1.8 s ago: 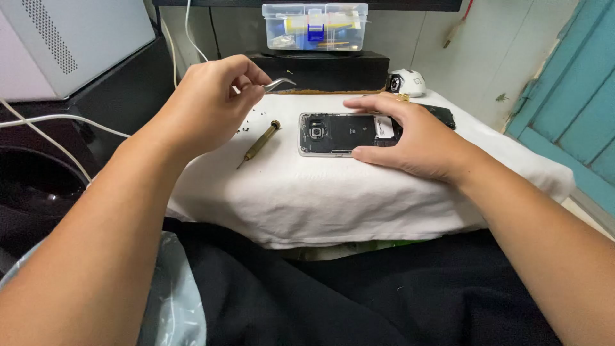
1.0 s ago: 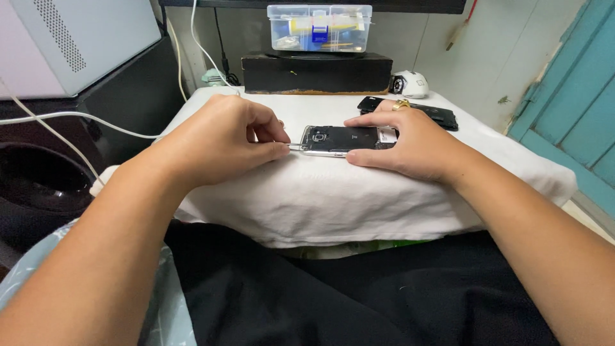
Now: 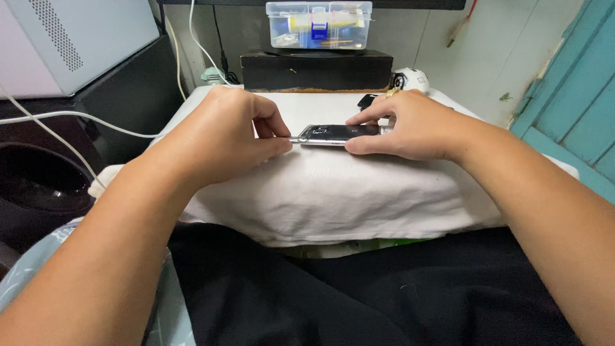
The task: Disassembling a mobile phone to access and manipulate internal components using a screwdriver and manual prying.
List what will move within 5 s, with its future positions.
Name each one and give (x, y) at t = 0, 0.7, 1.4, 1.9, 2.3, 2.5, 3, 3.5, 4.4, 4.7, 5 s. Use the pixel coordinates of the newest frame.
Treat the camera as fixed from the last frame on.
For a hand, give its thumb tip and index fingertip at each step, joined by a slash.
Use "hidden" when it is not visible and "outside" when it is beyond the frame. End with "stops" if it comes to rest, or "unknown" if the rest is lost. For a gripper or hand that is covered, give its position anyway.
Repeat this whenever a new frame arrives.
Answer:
curved metal tweezers: (285, 139) (285, 131) (253, 81) (246, 91) (245, 82) (251, 86) (245, 74) (287, 111) (295, 103) (295, 100) (273, 76)
narrow black antenna cover: (307, 134) (307, 130) (268, 82) (271, 96) (266, 100) stops
flat black charging coil cover: (345, 132) (345, 132) (345, 132) (345, 132) (345, 132) (345, 132) (345, 132) (345, 132) (349, 125) (347, 127) (351, 97)
left hand: (285, 146)/(284, 145) (289, 136)/(284, 141) (241, 80)/(246, 91) (249, 96)/(245, 96) (258, 96)/(245, 88) (264, 101)/(255, 93) (255, 89)/(250, 84) (288, 114)/(295, 119) (294, 104)/(300, 110) (293, 100)/(301, 108) (269, 80)/(275, 85)
right hand: (347, 148)/(344, 131) (349, 142)/(347, 129) (358, 156)/(353, 120) (359, 156)/(352, 121) (358, 159)/(356, 121) (360, 159)/(357, 121) (360, 158)/(351, 118) (360, 156)/(356, 101) (360, 157)/(352, 102) (364, 130)/(360, 123) (378, 96)/(377, 111)

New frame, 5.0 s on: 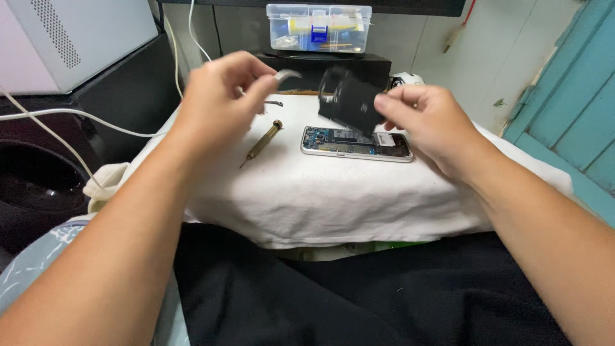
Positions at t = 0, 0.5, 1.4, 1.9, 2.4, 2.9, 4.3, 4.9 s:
silver opened smartphone: (357, 144) (357, 144) (353, 143) (355, 144) (358, 132) (361, 131) (358, 134) (354, 144)
curved metal tweezers: (275, 78) (196, 54) (213, 67) (197, 94) (276, 99) (298, 121) (272, 79) (205, 103)
flat black charging coil cover: (352, 100) (305, 96) (292, 101) stops
left hand: (271, 81)/(277, 87) (225, 58)/(231, 68) (213, 83)/(228, 72) (194, 107)/(195, 94) (262, 109)/(280, 101) (291, 126)/(297, 121) (255, 88)/(262, 82) (190, 120)/(191, 112)
right hand: (378, 100)/(377, 114) (321, 87)/(321, 88) (357, 159)/(348, 127) (356, 165)/(347, 123) (345, 159)/(352, 113) (345, 158)/(354, 111) (349, 164)/(351, 113) (350, 162)/(349, 118)

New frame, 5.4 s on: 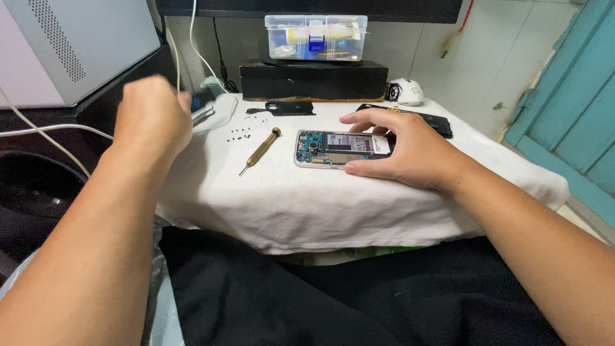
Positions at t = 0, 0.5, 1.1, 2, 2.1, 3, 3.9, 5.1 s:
brass precision screwdriver: (261, 150) (261, 150) (261, 150) (261, 150) (261, 150) (261, 150) (261, 150) (247, 84)
black-handled pry blade: (192, 102) (278, 77) (313, 90) (270, 67) (234, 56) (179, 58) (206, 110) hidden
phone battery with white label: (357, 143) (357, 143) (357, 143) (352, 136) (354, 135) (298, 103) (303, 104) (303, 104)
left hand: (185, 99)/(169, 107) (285, 71)/(272, 76) (320, 91)/(310, 86) (267, 50)/(253, 50) (224, 38)/(210, 42) (172, 41)/(160, 48) (204, 111)/(193, 105) (243, 82)/(244, 95)
right hand: (348, 170)/(345, 121) (349, 168)/(347, 100) (348, 168)/(348, 100) (355, 131)/(355, 134) (355, 127)/(356, 136) (321, 98)/(319, 92) (350, 171)/(348, 128) (325, 154)/(362, 140)

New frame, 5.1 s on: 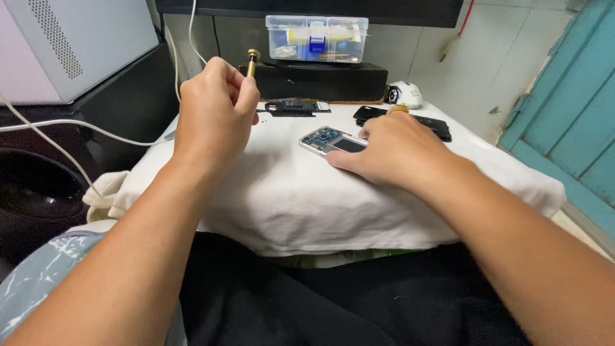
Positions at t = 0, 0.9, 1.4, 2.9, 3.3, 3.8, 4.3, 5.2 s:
silver opened smartphone: (344, 147) (318, 149) stops
brass precision screwdriver: (249, 85) (270, 95) (283, 95) (314, 109) (313, 109) (315, 108) (291, 86) (174, 49)
small black speaker module: hidden (305, 161) (305, 161) (305, 161) (305, 161) (305, 161) (305, 161) (333, 114)
left hand: (245, 83)/(246, 96) (277, 94)/(261, 69) (291, 102)/(278, 54) (305, 121)/(319, 63) (321, 124)/(319, 70) (322, 123)/(321, 67) (301, 99)/(281, 39) (181, 41)/(171, 46)
right hand: (326, 156)/(363, 143) (313, 180)/(337, 171) (308, 178)/(303, 153) (312, 178)/(309, 160) (312, 179)/(304, 157) (312, 178)/(312, 159) (313, 177)/(304, 147) (338, 129)/(336, 105)

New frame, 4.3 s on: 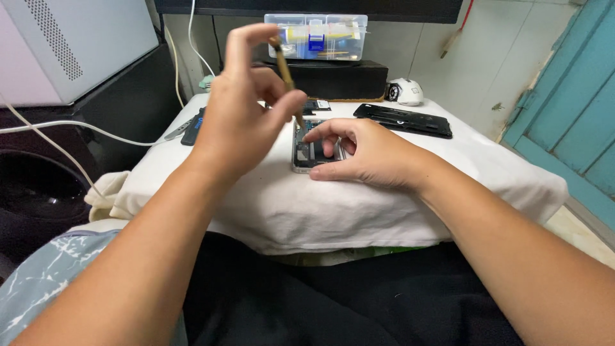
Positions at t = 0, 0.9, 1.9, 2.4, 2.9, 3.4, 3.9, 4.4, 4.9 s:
silver opened smartphone: (319, 147) (320, 147) (320, 147) (320, 147) (320, 147) (320, 148) (314, 99) (305, 104) (307, 104)
brass precision screwdriver: (289, 85) (172, 48) (179, 54) (184, 57) (186, 59) (186, 58) (188, 59) (190, 59) (184, 57)
small black speaker module: (306, 159) (332, 111) (276, 109) (278, 109) (272, 100) (276, 104) hidden hidden hidden
left hand: (299, 98)/(278, 37) (180, 41)/(170, 46) (191, 45)/(181, 51) (193, 47)/(185, 53) (197, 50)/(189, 55) (199, 51)/(189, 55) (198, 50)/(190, 57) (202, 50)/(194, 58) (195, 49)/(188, 55)
right hand: (313, 175)/(304, 145) (337, 127)/(335, 103) (271, 146)/(321, 104) (298, 114)/(287, 105) (285, 104)/(286, 99) (291, 149)/(321, 135) (314, 109)/(305, 82) (313, 114)/(299, 107) (375, 132)/(390, 102)

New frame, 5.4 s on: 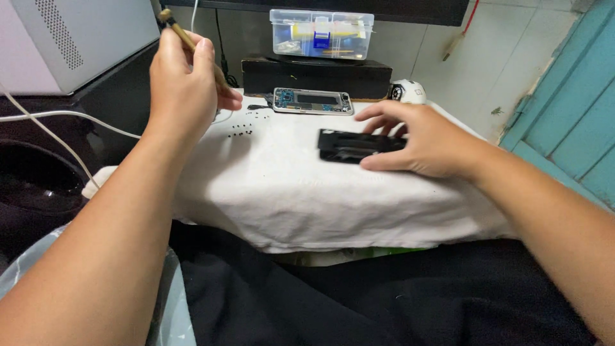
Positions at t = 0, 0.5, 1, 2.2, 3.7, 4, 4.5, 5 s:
brass precision screwdriver: (200, 54) (274, 111) (278, 133) (176, 55) (233, 92) (251, 103) (255, 104) (256, 104)
black smartphone: (372, 149) (343, 158) (345, 159) stops
left hand: (203, 42)/(202, 48) (313, 159)/(294, 132) (315, 177)/(302, 141) (176, 34)/(183, 45) (243, 89)/(211, 65) (259, 99)/(230, 69) (264, 101)/(236, 71) (263, 101)/(241, 67)
right hand: (365, 165)/(357, 125) (371, 174)/(359, 125) (373, 170)/(370, 144) (297, 168)/(291, 142) stops

